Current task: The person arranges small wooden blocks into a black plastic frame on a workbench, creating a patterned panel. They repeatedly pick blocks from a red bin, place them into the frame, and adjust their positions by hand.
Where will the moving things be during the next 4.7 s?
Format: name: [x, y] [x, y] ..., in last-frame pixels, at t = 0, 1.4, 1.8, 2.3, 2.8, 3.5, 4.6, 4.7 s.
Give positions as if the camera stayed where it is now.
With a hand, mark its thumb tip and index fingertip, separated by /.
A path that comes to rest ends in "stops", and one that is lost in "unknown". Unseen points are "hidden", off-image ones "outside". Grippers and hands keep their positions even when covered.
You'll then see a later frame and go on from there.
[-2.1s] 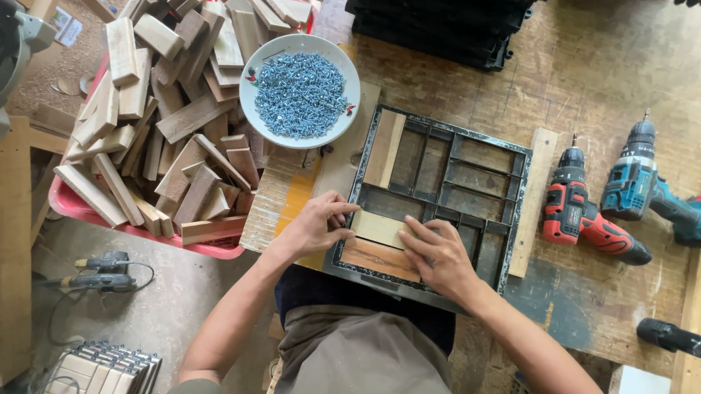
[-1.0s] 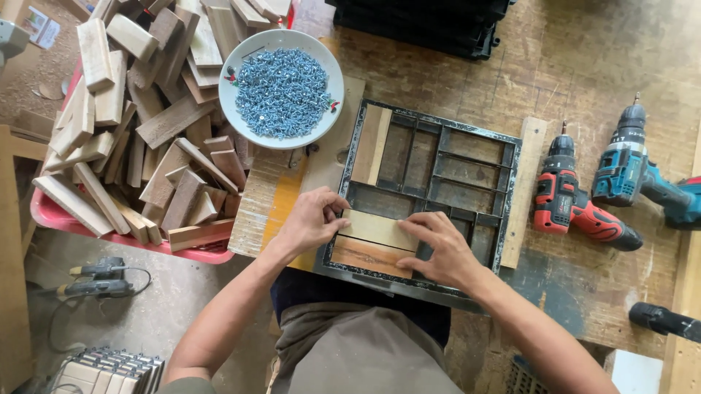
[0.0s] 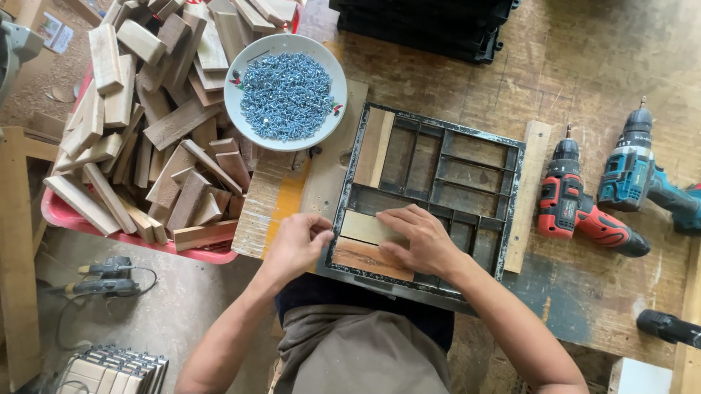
pale yellow wooden block: [375, 230] [438, 250] [436, 246] [436, 244] [435, 246] [437, 247] [430, 241] [430, 241]
grey-brown wooden block: hidden hidden hidden hidden hidden hidden [201, 147] [186, 149]
left hand: [331, 235]/[333, 226] [351, 284]/[331, 233] [408, 291]/[410, 244] [422, 287]/[407, 248] [433, 276]/[414, 243] [427, 254]/[422, 216] [137, 172]/[146, 181] [116, 173]/[127, 180]
right hand: [381, 243]/[379, 218] [435, 208]/[451, 209] [424, 208]/[443, 205] [422, 225]/[444, 205] [439, 225]/[440, 203] [439, 213]/[440, 200] [184, 154]/[190, 143] [170, 150]/[165, 142]

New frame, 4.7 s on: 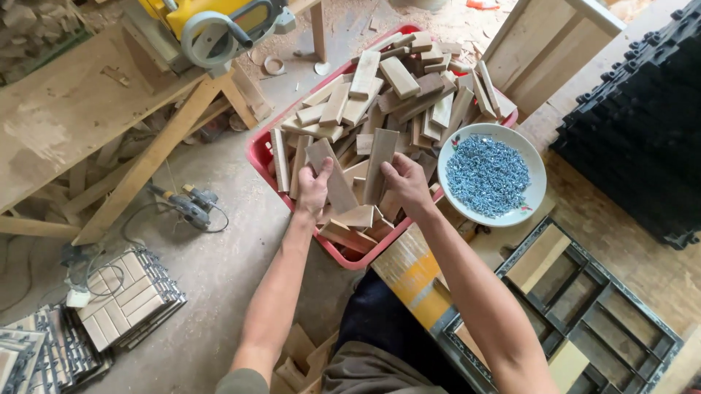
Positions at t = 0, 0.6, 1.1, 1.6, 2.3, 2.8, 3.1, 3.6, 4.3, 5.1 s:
dark brown wooden block: [332, 176] [347, 194] [358, 189] [350, 189] [458, 215] [523, 328] [506, 325] [508, 329] [585, 338] outside
grey-brown wooden block: [379, 166] [422, 184] [409, 180] [386, 173] [389, 177] stops
left hand: [330, 157]/[329, 164] [339, 164]/[352, 183] [362, 177]/[355, 169] [342, 172]/[346, 171] [437, 192]/[442, 161] [493, 320]/[511, 301] [476, 314]/[495, 300] [471, 313]/[497, 306] [508, 316]/[531, 274] outside/[590, 358]
right hand: [379, 164]/[377, 156] [445, 158]/[388, 158] [428, 155]/[391, 166] [382, 173]/[388, 151] [485, 221]/[449, 216] [529, 362]/[535, 339] [511, 356]/[514, 336] [524, 364]/[523, 338] [592, 356]/[598, 334] outside/[619, 371]

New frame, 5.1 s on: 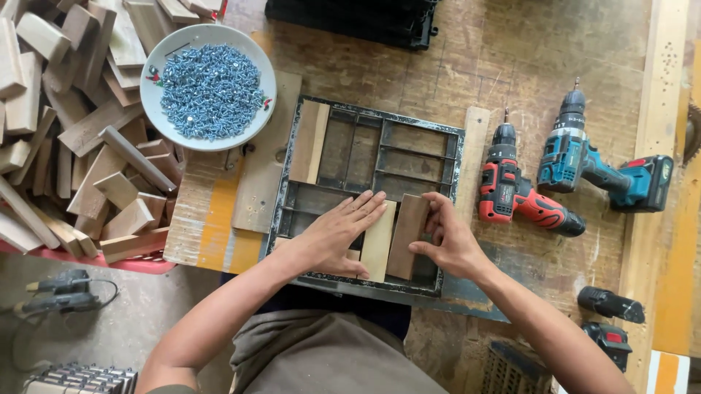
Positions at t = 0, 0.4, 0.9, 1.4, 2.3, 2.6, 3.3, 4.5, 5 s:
dark brown wooden block: [407, 236] [411, 237] [408, 243] [402, 243] [363, 143] [366, 149] [364, 152] [355, 151] [355, 151]
grey-brown wooden block: [137, 159] [137, 159] [137, 159] [137, 159] [137, 159] [137, 159] [137, 159] [137, 159] [116, 137]
light tan wooden block: hidden hidden hidden hidden hidden hidden hidden [96, 192] [100, 176]
right hand: [410, 246]/[425, 195] [421, 226]/[428, 196] [418, 232]/[424, 204] [399, 245]/[415, 205] [371, 109]/[371, 97] [377, 117]/[377, 102] [362, 138]/[372, 111] [138, 140]/[133, 129] [89, 111]/[88, 93]

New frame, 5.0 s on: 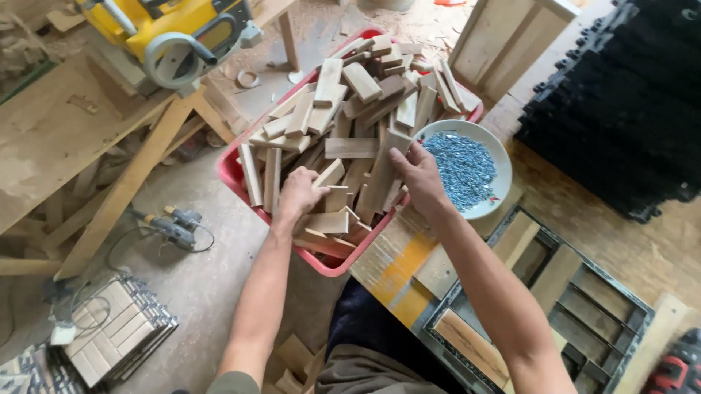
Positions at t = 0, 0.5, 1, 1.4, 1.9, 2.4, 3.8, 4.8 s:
grey-brown wooden block: [386, 173] [559, 260] [522, 252] [405, 147] [368, 76] stops
light tan wooden block: [324, 181] [456, 255] [441, 267] [349, 210] [333, 193] [469, 229] [538, 266] [538, 266]
left hand: [330, 191]/[322, 185] [454, 254]/[453, 255] [446, 270]/[439, 262] [355, 215]/[349, 207] [338, 202]/[335, 184] [458, 270]/[462, 234] [505, 292]/[527, 268] [524, 294]/[523, 241]
right hand: [388, 151]/[388, 138] [599, 232]/[580, 206] [550, 226]/[532, 205] [434, 138]/[446, 124] [338, 144]/[342, 134] [491, 212]/[487, 166] [531, 258]/[553, 237] [530, 270]/[557, 238]

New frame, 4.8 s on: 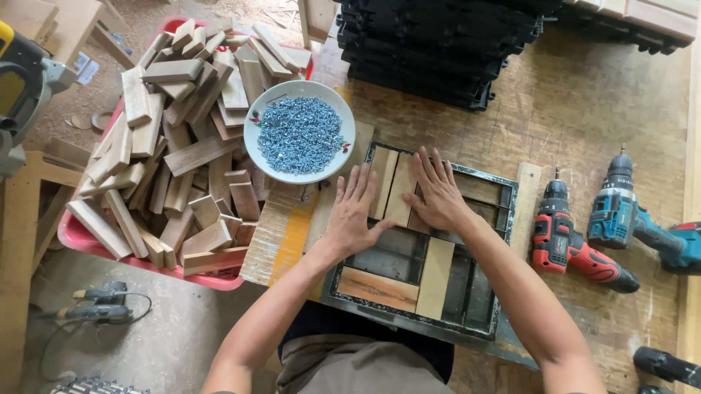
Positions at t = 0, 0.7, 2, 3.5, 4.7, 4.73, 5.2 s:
brown grained wooden block: hidden hidden [227, 187] [469, 196] [479, 182] [476, 183] [385, 122]
beige wooden block: hidden hidden [214, 234] [423, 193] [419, 195] [419, 195] [393, 210]
left hand: [396, 221]/[377, 173] [377, 230]/[384, 184] [220, 246]/[203, 234] [440, 168]/[434, 154] [429, 167]/[427, 157] [428, 166]/[427, 156] [374, 193]/[370, 178]
right hand: [402, 196]/[413, 156] [388, 182]/[387, 151] [209, 206]/[206, 197] [463, 212]/[479, 177] [491, 181]/[475, 168] [486, 181]/[472, 167] [391, 138]/[386, 111]

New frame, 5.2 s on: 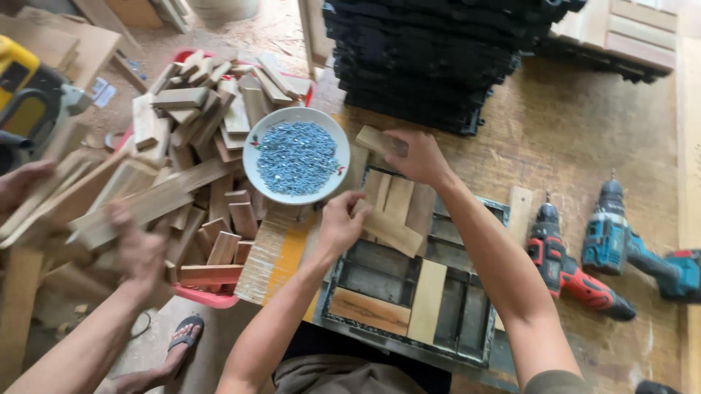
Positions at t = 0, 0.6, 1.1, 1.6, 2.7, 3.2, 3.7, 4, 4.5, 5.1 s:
brown grained wooden block: [381, 142] [346, 117] stops
beige wooden block: [388, 228] [356, 218] [430, 205] [481, 218] [466, 212] [467, 211] [472, 211] [469, 209] [469, 210] [474, 212]
left hand: [369, 210]/[365, 196] [328, 212]/[332, 196] [409, 192]/[412, 180] [458, 217]/[468, 190] [430, 223]/[443, 175] [434, 225]/[445, 185] [443, 218]/[448, 186] [443, 211]/[444, 190] [443, 213]/[443, 193] [449, 212]/[446, 193]
right hand: [387, 157]/[382, 132] [348, 153]/[341, 143] [433, 236]/[438, 190] [484, 236]/[494, 207] [459, 222]/[455, 191] [458, 218]/[451, 203] [504, 213]/[507, 202] [495, 227]/[501, 218] [493, 238]/[502, 222] [506, 214]/[505, 209]

